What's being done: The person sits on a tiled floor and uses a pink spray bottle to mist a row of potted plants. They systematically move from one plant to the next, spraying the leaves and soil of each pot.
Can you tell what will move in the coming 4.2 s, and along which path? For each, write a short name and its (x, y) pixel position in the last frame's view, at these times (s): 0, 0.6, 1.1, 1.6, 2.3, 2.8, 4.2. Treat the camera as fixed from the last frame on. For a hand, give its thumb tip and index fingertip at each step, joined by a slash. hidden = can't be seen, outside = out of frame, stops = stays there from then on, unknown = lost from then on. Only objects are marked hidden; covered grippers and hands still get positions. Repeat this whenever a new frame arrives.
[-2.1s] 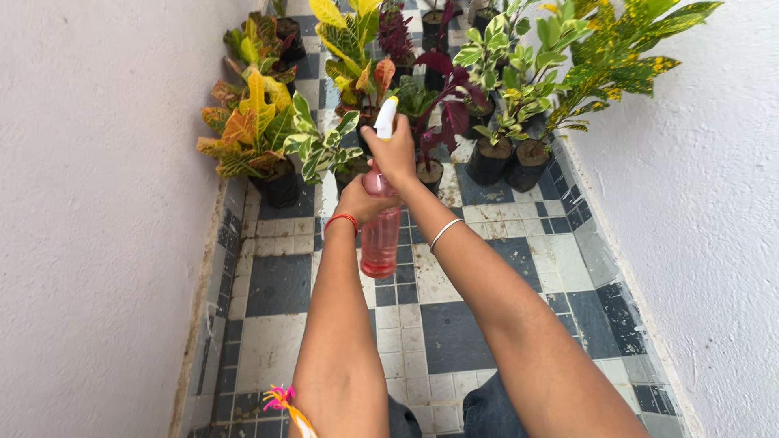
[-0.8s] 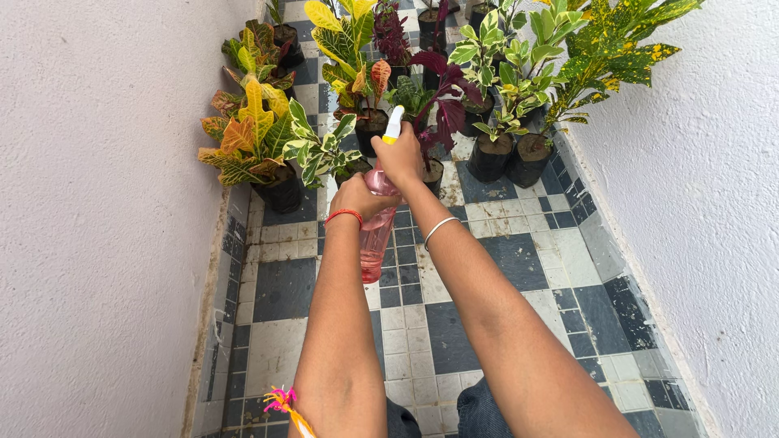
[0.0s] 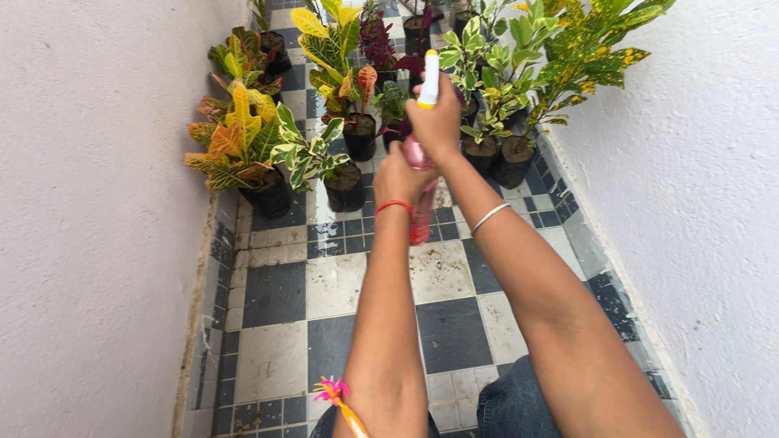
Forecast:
pink spray bottle: (421, 158) (468, 180) (458, 174) (462, 180) (461, 188) (459, 171) (470, 181)
left hand: (443, 173)/(406, 155) (488, 200)/(442, 170) (480, 190)/(442, 172) (483, 202)/(443, 178) (481, 212)/(445, 190) (479, 188)/(443, 163) (476, 219)/(447, 183)
right hand: (411, 100)/(424, 77) (468, 129)/(477, 124) (460, 120)/(469, 107) (467, 130)/(478, 120) (465, 141)/(475, 137) (466, 114)/(476, 104) (494, 128)/(504, 125)

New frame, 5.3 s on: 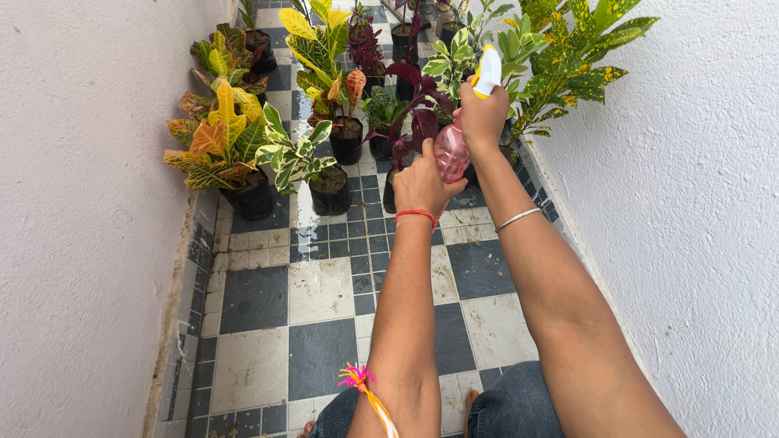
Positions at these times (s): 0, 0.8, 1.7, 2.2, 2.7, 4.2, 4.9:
pink spray bottle: (452, 153) (444, 154) (415, 161) (364, 182) (356, 192) (352, 189) (338, 185)
left hand: (465, 188)/(430, 148) (457, 187)/(423, 153) (433, 195)/(395, 163) (382, 216)/(350, 187) (372, 228)/(340, 199) (373, 217)/(350, 197) (362, 209)/(336, 192)
right hand: (465, 84)/(469, 81) (461, 85)/(468, 81) (424, 90)/(433, 83) (362, 114)/(369, 111) (355, 129)/(364, 126) (338, 126)/(343, 121) (309, 128)/(314, 119)

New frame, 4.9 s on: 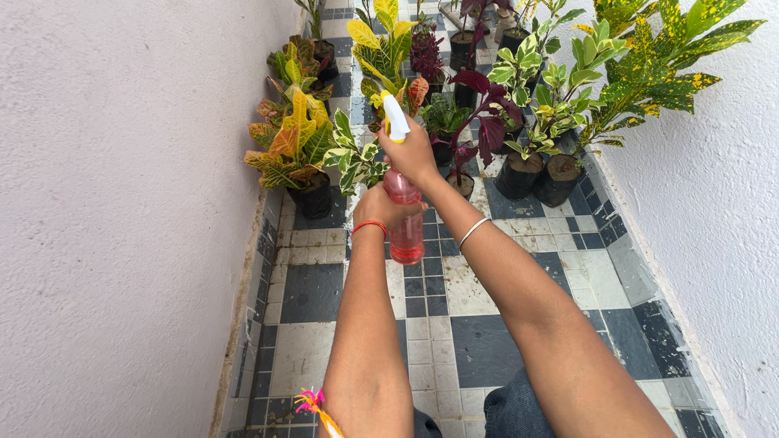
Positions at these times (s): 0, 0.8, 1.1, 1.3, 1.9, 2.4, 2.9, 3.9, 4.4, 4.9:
pink spray bottle: (402, 189) (402, 189) (403, 181) (405, 185) (409, 181) (422, 171) (443, 166) (472, 155) (463, 177) (429, 196)
left hand: (425, 211)/(398, 196) (427, 209)/(400, 195) (429, 197)/(400, 185) (431, 203)/(404, 188) (432, 201)/(402, 183) (443, 194)/(407, 172) (465, 188)/(428, 166) (495, 178)/(461, 159) (482, 203)/(454, 173) (449, 217)/(415, 189)
right hand: (379, 134)/(382, 126) (368, 139)/(372, 127) (371, 123)/(378, 115) (376, 124)/(382, 118) (390, 114)/(396, 109) (417, 102)/(423, 99) (443, 96)/(450, 91) (484, 79)/(492, 74) (452, 106)/(463, 102) (419, 135)/(428, 131)

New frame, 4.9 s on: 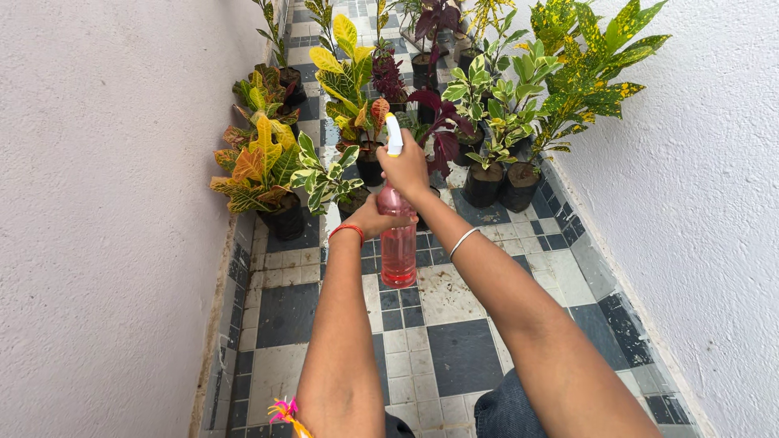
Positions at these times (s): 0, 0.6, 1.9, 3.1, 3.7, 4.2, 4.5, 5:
pink spray bottle: (394, 204) (384, 205) (370, 183) (412, 166) (420, 161) (448, 164) (474, 170) (476, 177)
left hand: (413, 224)/(383, 198) (397, 227)/(390, 208) (394, 196)/(374, 172) (437, 181)/(395, 157) (449, 181)/(400, 152) (476, 183)/(434, 161) (495, 196)/(462, 171) (492, 201)/(461, 175)
right hand: (380, 147)/(389, 142) (368, 150)/(374, 145) (344, 125)/(350, 115) (406, 101)/(407, 96) (419, 92)/(424, 83) (455, 95)/(459, 89) (485, 106)/(492, 99) (493, 114)/(496, 110)

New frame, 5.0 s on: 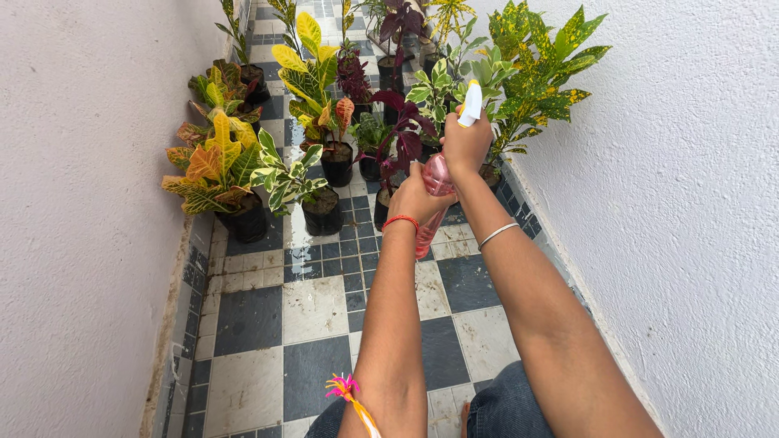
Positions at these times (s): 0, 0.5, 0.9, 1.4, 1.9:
pink spray bottle: (439, 176) (435, 184) (430, 179) (423, 190) (415, 195)
left hand: (455, 201)/(425, 175) (452, 212)/(421, 185) (449, 204)/(416, 177) (443, 216)/(414, 186) (436, 223)/(410, 198)
right hand: (454, 114)/(458, 110) (448, 120)/(452, 118) (442, 116)/(446, 113) (428, 127)/(431, 124) (420, 132)/(425, 127)

